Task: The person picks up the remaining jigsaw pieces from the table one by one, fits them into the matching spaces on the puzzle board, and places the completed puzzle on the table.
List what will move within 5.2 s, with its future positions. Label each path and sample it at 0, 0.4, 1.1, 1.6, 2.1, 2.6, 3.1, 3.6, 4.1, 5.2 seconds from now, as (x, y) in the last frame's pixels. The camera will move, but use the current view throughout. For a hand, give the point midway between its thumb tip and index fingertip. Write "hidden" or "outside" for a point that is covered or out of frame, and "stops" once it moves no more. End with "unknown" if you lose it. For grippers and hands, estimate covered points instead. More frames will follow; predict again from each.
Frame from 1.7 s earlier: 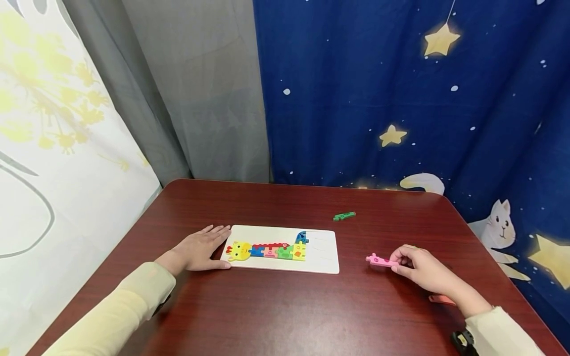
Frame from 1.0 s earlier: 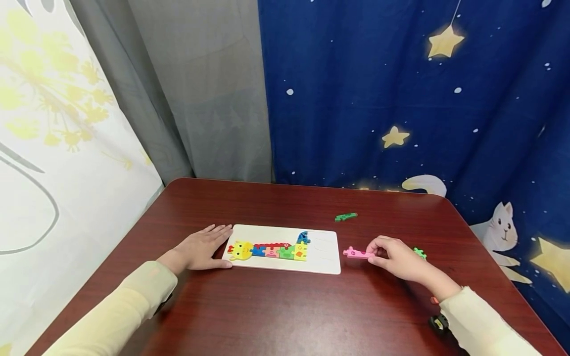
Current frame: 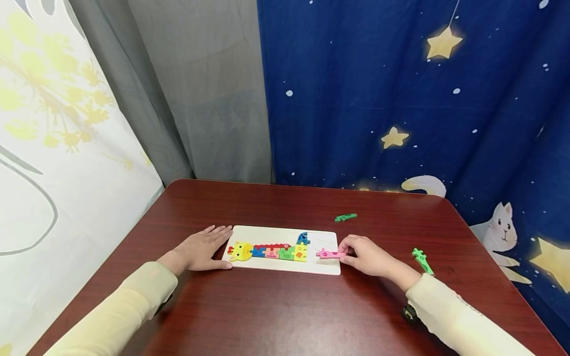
pink puzzle piece: (330, 254) (325, 255) (320, 256) stops
right hand: (336, 259) (331, 260) (325, 260) (323, 261) (323, 261) (323, 263) (323, 262) (323, 263) (323, 263) (365, 239)

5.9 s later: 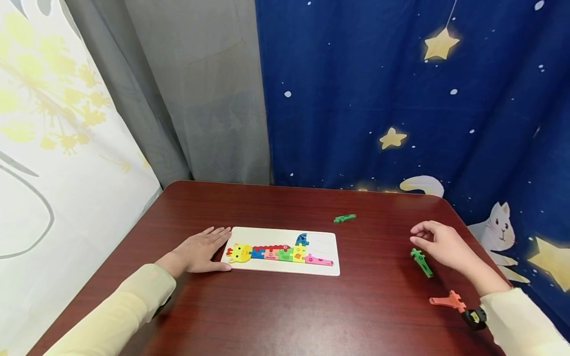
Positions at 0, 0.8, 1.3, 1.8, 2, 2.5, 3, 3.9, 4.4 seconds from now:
light green puzzle piece: (421, 262) (421, 262) (422, 262) (422, 262) (422, 262) (420, 261) (421, 252) (405, 233) (388, 231)
right hand: (407, 237) (424, 260) (423, 267) (421, 269) (421, 270) (422, 270) (424, 263) (407, 241) (390, 237)

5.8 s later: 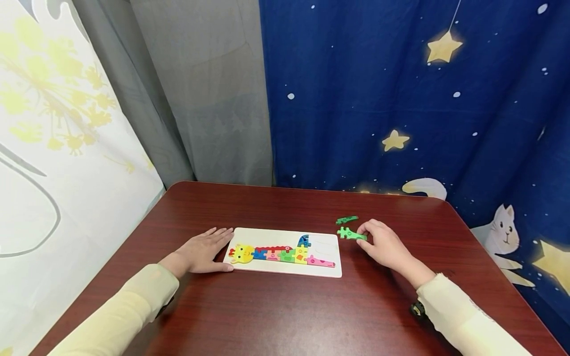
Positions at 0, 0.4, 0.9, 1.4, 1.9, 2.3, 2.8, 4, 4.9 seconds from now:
light green puzzle piece: (352, 235) (339, 238) (328, 245) (322, 249) (320, 251) stops
right hand: (354, 240) (341, 244) (330, 249) (323, 253) (321, 255) stops

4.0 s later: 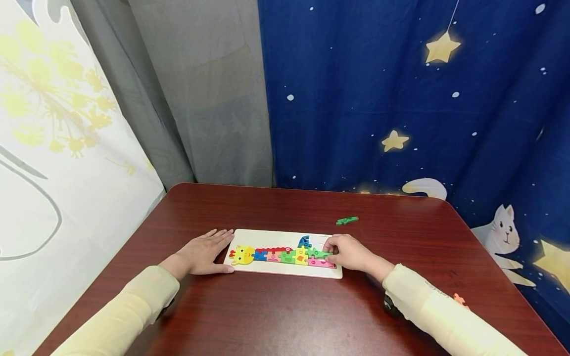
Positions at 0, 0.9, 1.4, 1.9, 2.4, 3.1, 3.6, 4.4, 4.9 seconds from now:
right hand: (321, 258) (320, 259) (321, 256) (330, 249) (345, 246) (376, 248) (397, 252) (441, 276) (454, 291)

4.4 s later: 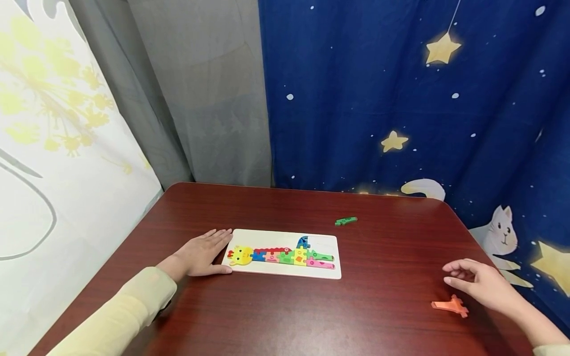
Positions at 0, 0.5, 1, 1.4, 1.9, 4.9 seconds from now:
right hand: (440, 277) (453, 292) (456, 304) (455, 307) (454, 305) (446, 304)

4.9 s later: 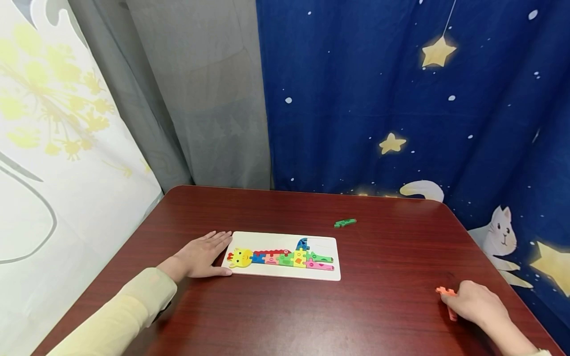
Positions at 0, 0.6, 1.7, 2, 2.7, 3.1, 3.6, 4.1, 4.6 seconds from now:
orange puzzle piece: (448, 298) (444, 287) (409, 257) (400, 252) (376, 246) (365, 244) (352, 243) (343, 241) (332, 242)
right hand: (445, 304) (441, 293) (405, 257) (396, 251) (370, 245) (359, 243) (346, 244) (337, 241) (327, 243)

